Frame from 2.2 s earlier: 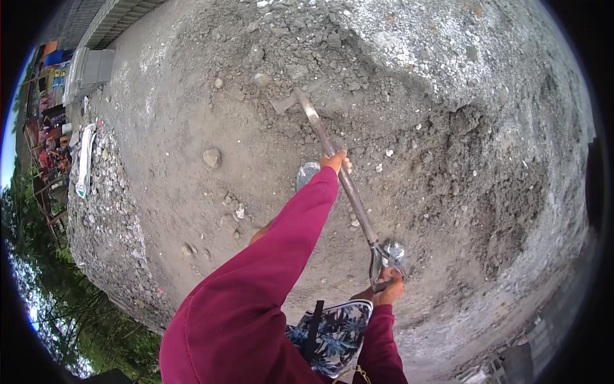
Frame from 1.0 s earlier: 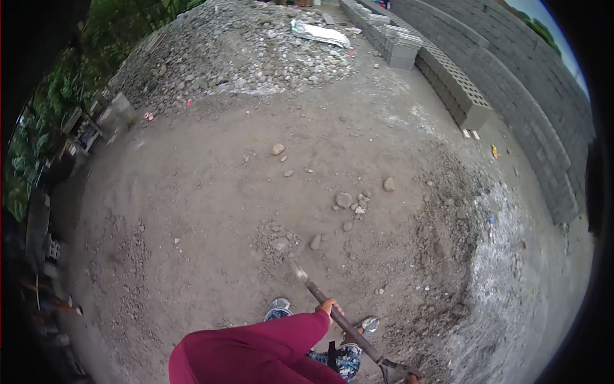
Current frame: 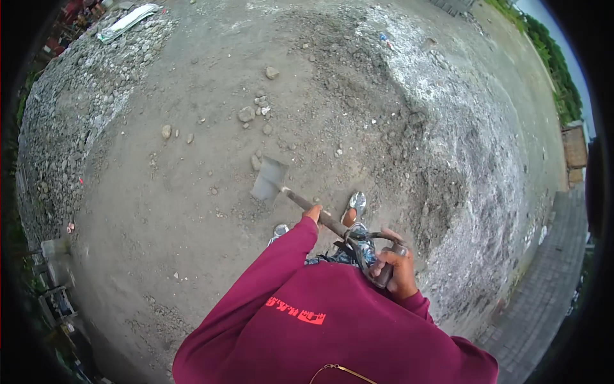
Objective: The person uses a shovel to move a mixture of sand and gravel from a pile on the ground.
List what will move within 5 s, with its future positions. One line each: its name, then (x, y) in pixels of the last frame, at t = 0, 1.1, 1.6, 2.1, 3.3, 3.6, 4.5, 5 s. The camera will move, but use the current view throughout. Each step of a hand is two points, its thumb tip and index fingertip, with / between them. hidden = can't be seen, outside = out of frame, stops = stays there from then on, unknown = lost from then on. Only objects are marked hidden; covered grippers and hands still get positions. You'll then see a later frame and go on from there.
metal shovel with D-handle: (317, 212) (421, 112) (406, 98) (374, 116) (397, 175) (349, 204) (247, 263) (347, 208)
left hand: (317, 204)/(319, 206) (420, 126)/(420, 129) (403, 108)/(403, 110) (380, 128)/(374, 132) (390, 156)/(389, 160) (331, 196)/(332, 199) (255, 258)/(251, 256) (355, 220)/(351, 224)
right hand: (379, 252)/(380, 233) (459, 131)/(456, 132) (436, 111)/(435, 114) (394, 157)/(394, 158) (459, 240)/(455, 246) (447, 230)/(449, 229) (261, 257)/(263, 247) (377, 278)/(375, 277)

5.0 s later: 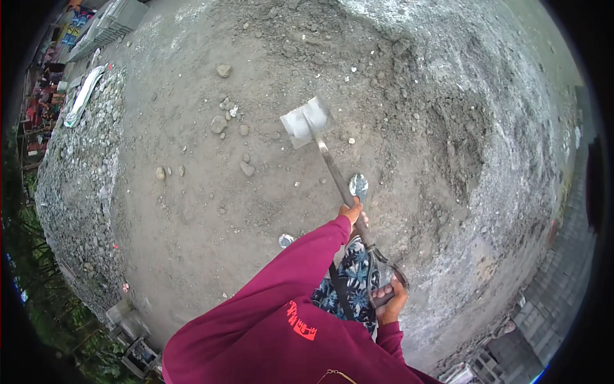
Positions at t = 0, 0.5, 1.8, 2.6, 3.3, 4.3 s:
metal shovel with D-handle: (345, 197) (367, 137) (353, 105) (394, 156) (207, 367) (340, 171)
left hand: (363, 204)/(361, 208) (376, 152)/(373, 159) (348, 90)/(345, 94) (380, 133)/(382, 138) (207, 358)/(209, 355) (358, 179)/(356, 182)
right hand: (396, 280)/(396, 277) (396, 190)/(395, 195) (403, 157)/(401, 158) (492, 221)/(489, 227) (204, 362)/(200, 351) (396, 249)/(396, 255)

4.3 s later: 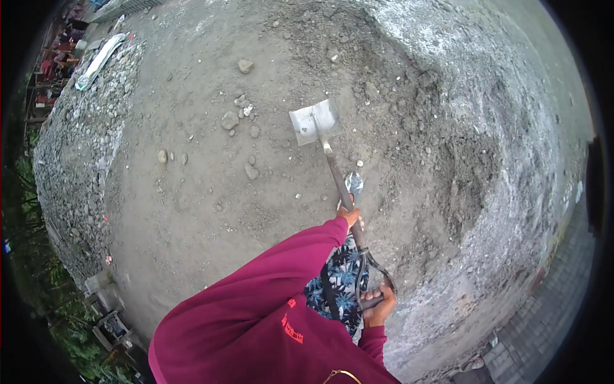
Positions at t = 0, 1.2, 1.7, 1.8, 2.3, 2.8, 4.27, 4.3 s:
metal shovel with D-handle: (345, 200) (361, 83) (350, 92) (350, 91) (347, 83) (385, 171) (270, 286) (276, 284)
left hand: (361, 209)/(358, 211) (369, 100)/(366, 107) (344, 77)/(342, 85) (345, 76)/(343, 81) (341, 65)/(338, 68) (371, 144)/(370, 149) (284, 264)/(287, 264) (291, 264)/(293, 262)
right hand: (384, 286)/(382, 292) (395, 112)/(394, 116) (393, 143)/(391, 145) (392, 141)/(390, 143) (408, 163)/(405, 165) (476, 260)/(473, 264) (299, 360)/(306, 347) (309, 362)/(317, 350)

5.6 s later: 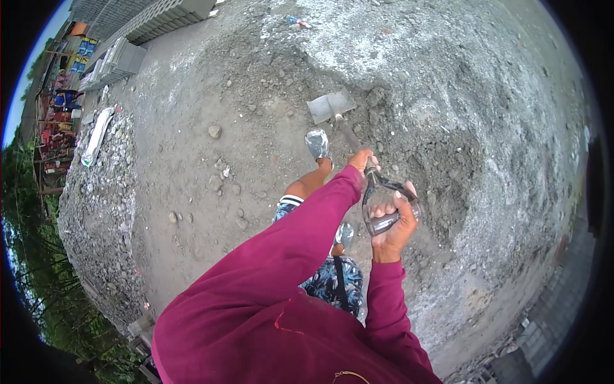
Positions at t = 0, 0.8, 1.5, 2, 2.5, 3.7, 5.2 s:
metal shovel with D-handle: (362, 156) (338, 141) (335, 114) (350, 74) (284, 134) (229, 241) (358, 153)
left hand: (374, 150)/(374, 153) (361, 137)/(364, 143) (356, 110)/(359, 116) (364, 66)/(364, 68) (299, 130)/(306, 137) (251, 212)/(257, 213) (376, 163)/(376, 166)
right hand: (401, 198)/(410, 184) (360, 175)/(379, 156) (334, 181)/(351, 141) (364, 142)/(378, 116) (329, 192)/(343, 170) (225, 303)/(229, 280) (404, 208)/(401, 218)

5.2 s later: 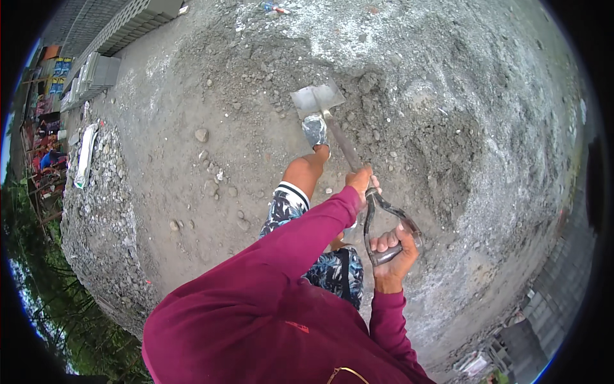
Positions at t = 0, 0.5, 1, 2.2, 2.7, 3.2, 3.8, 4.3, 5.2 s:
metal shovel with D-handle: (353, 163) (350, 158) (343, 147) (342, 142) (342, 140) (340, 173) (290, 279) (236, 378) (312, 296)
left hand: (373, 166)/(373, 170) (365, 161)/(365, 164) (355, 159)/(355, 161) (360, 158)/(356, 164) (338, 116)/(336, 119) (332, 147)/(332, 150) (279, 270)/(281, 269) (237, 367)/(239, 363) (324, 272)/(326, 276)
right hand: (405, 228)/(402, 238) (390, 216)/(389, 228) (370, 202)/(377, 187) (378, 203)/(379, 202) (385, 206)/(384, 207) (408, 250)/(406, 251) (370, 295)/(373, 300) (219, 381)/(218, 375) (342, 362)/(347, 349)

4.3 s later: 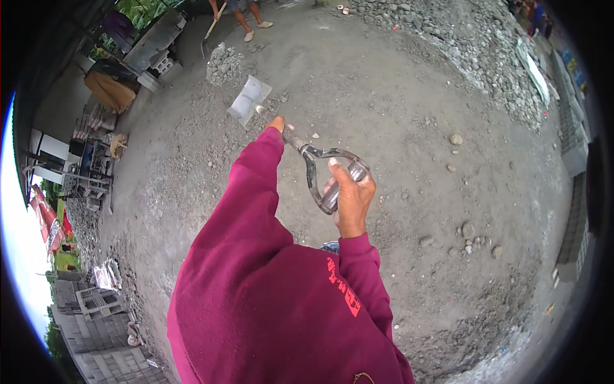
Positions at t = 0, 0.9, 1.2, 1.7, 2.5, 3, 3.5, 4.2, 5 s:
metal shovel with D-handle: (291, 138) (390, 373) outside outside (429, 383) (413, 363) (417, 365) (379, 356) (344, 191)
left hand: (292, 123)/(296, 128) (390, 369)/(385, 368) outside outside (419, 383)/(417, 380) (422, 365)/(420, 359) (427, 365)/(427, 361) (394, 350)/(391, 349) (330, 174)/(329, 179)
right hand: (345, 169)/(352, 165) outside outside outside outside (366, 376)/(365, 376) (357, 378)/(357, 377) outside (394, 216)/(401, 211)

